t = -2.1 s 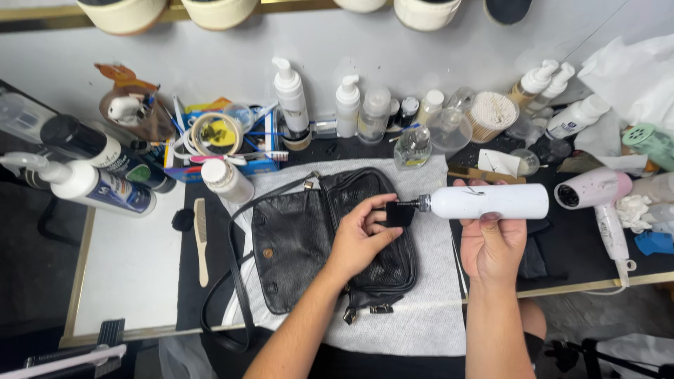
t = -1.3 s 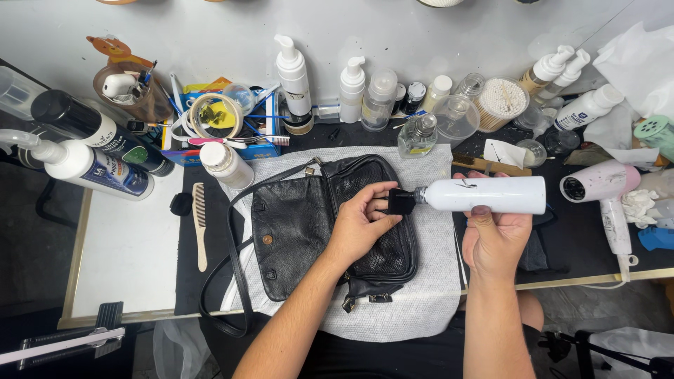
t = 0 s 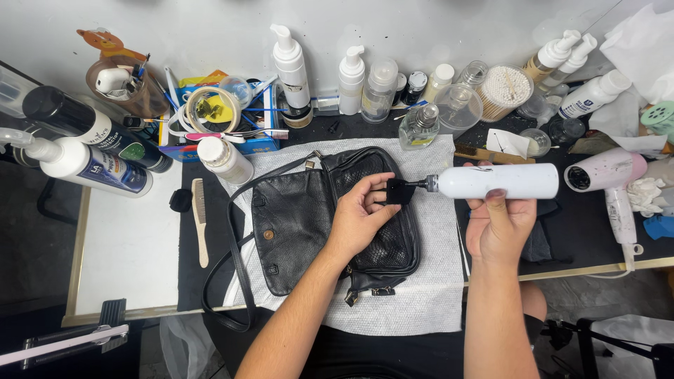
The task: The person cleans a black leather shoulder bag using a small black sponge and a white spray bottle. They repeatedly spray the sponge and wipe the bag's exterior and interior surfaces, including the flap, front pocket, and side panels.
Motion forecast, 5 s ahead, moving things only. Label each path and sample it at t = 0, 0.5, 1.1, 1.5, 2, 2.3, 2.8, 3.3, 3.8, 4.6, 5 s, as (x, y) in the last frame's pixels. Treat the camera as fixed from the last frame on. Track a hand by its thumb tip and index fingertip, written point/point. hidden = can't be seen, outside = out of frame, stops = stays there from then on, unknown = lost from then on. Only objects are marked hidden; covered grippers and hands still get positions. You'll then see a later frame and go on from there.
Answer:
white bottle with black nozzle: (495, 182) (482, 160) (492, 153) stops
small black sponge: (399, 192) (389, 190) (379, 187) (384, 186) (394, 193) (408, 159) (407, 164) (413, 180) (417, 230) (423, 219) (429, 226)
left hand: (397, 208)/(394, 176) (389, 207)/(384, 175) (380, 204)/(373, 171) (384, 204)/(377, 172) (397, 212)/(387, 177) (353, 191)/(343, 169) (336, 196)/(332, 187) (336, 197)/(334, 189) (338, 197)/(335, 190) (335, 201)/(335, 195) (370, 267)/(350, 248)
right hand: (497, 189)/(504, 167) (502, 160)/(476, 147) (501, 158)/(449, 155) (470, 192)/(450, 193) (409, 204)/(404, 189) (411, 169)/(418, 153) (409, 169)/(415, 155) (418, 189)/(422, 171) (426, 241)/(428, 223) (424, 233)/(427, 216) (435, 238)/(441, 217)

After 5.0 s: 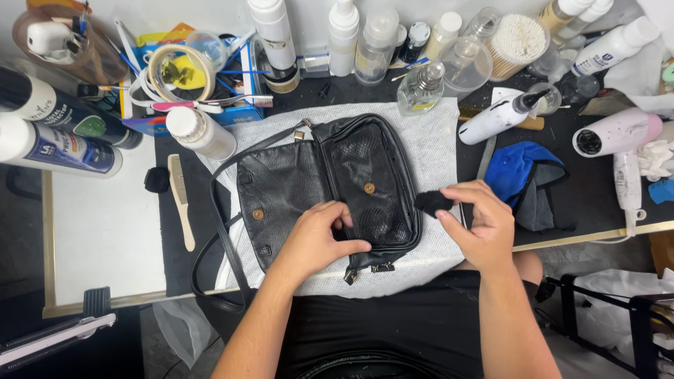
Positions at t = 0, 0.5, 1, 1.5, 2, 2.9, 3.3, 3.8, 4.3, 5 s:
small black sponge: (432, 201) (404, 232) (396, 246) (445, 205) (415, 139) (402, 124) (396, 117) (394, 142) (401, 130) (412, 206)
left hand: (367, 246)/(346, 226) (372, 200)/(353, 205) (366, 199)/(349, 203) (355, 191)/(346, 197) (340, 162)/(326, 149) (344, 171)/(333, 174) (336, 162)/(327, 166) (351, 165)/(345, 180) (346, 148)/(372, 150) (348, 155)/(359, 153)
right hand: (438, 214)/(445, 192) (410, 245)/(416, 227) (399, 253)/(397, 248) (450, 218)/(461, 203) (424, 146)/(429, 129) (346, 143)/(337, 141) (402, 126)/(403, 110) (399, 160)/(400, 145) (406, 145)/(407, 127) (425, 215)/(419, 208)

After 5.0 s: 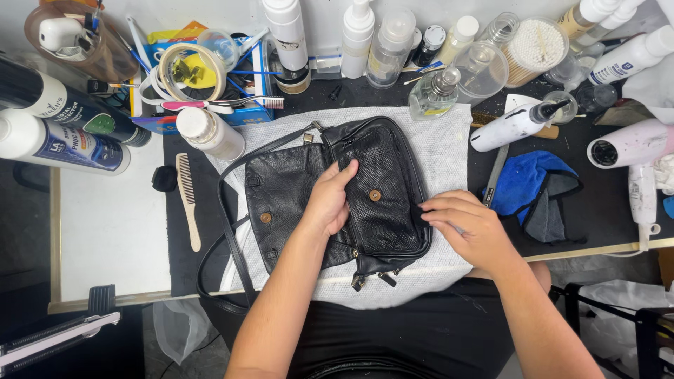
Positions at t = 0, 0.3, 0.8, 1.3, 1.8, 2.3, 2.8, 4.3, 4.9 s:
small black sponge: (420, 212) (412, 148) (425, 139) (439, 147) (425, 156) (419, 154) (388, 129) (414, 214) (410, 172)
left hand: (355, 159)/(366, 156) (354, 170)/(343, 160) (399, 174)/(374, 177) (393, 178)/(382, 176) (381, 160)/(376, 159) (372, 149)/(382, 140) (373, 138)/(374, 124) (373, 136)/(368, 129) (376, 201)/(376, 187)
right hand: (433, 221)/(427, 214) (424, 159)/(422, 149) (435, 149)/(435, 139) (448, 159)/(449, 149) (435, 166)/(435, 156) (429, 163)/(428, 153) (399, 138)/(398, 130) (419, 218)/(419, 212) (418, 181)/(417, 172)

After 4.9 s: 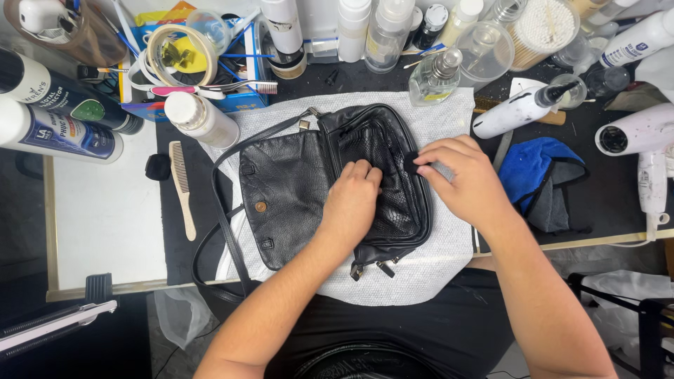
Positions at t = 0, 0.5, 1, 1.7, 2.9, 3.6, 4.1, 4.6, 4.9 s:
small black sponge: (412, 162) (401, 181) hidden hidden hidden (385, 129) (381, 133) (390, 158) (395, 173)
left hand: (377, 191)/(377, 176) (370, 190)/(378, 174) (387, 206)/(373, 182) (379, 195)/(373, 184) (382, 145)/(367, 139) (372, 134)/(371, 138) stops
right hand: (420, 171)/(420, 162) (407, 185)/(405, 182) (411, 195)/(411, 186) (424, 222)/(418, 219) (405, 160)/(403, 154) (391, 136)/(389, 129) (389, 139)/(386, 132) (420, 210)/(408, 207) (406, 187)/(399, 177)

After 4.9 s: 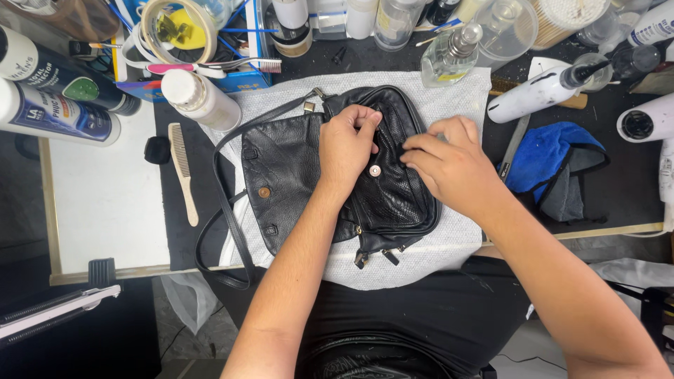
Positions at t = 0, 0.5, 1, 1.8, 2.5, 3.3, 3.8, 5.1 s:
small black sponge: (403, 157) (418, 179) (433, 201) (421, 215) (400, 210) (413, 210) hidden (390, 213)
left hand: (376, 114)/(376, 116) (403, 212)/(390, 193) (412, 241)/(411, 209) (410, 192)/(408, 183) (395, 198)/(385, 190) (391, 201)/(383, 193) (378, 200)/(375, 195) (383, 199)/(376, 191)
right hand: (414, 171)/(407, 161) (430, 203)/(425, 194) (442, 214)/(441, 203) (434, 226)/(430, 216) (413, 223)/(408, 214) (420, 218)/(420, 204) (376, 221)/(374, 212) (394, 222)/(395, 211)

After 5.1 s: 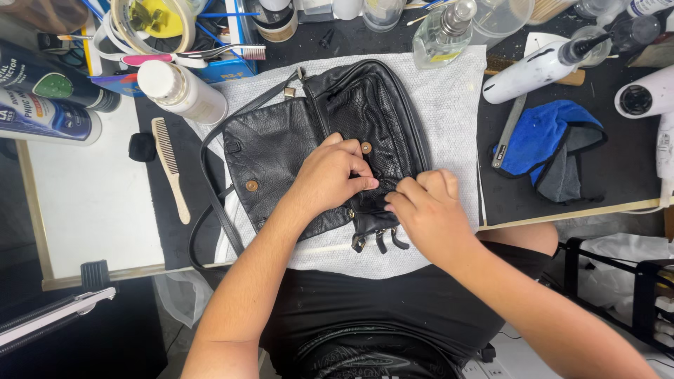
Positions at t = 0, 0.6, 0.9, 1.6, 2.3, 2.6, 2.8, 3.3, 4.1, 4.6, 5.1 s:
small black sponge: (384, 203) (383, 202) (382, 201) (367, 198) (446, 183) (397, 190) (398, 192) (402, 196) (363, 192) hidden hidden
left hand: (377, 189)/(369, 180) (376, 188)/(366, 182) (371, 185)/(367, 178) (370, 183)/(369, 179) (410, 197)/(406, 183) (401, 176)/(404, 172) (405, 183)/(405, 177) (388, 188)/(389, 177) (382, 176)/(386, 171) stops
right hand: (389, 212)/(389, 200) (399, 206)/(409, 201) (385, 201)/(388, 193) (371, 205)/(374, 194) (446, 197)/(454, 186) (404, 206)/(403, 190) (402, 209)/(404, 197) (408, 204)/(408, 191) (363, 205)/(364, 195) (409, 203)/(411, 190) (406, 197)/(410, 187)

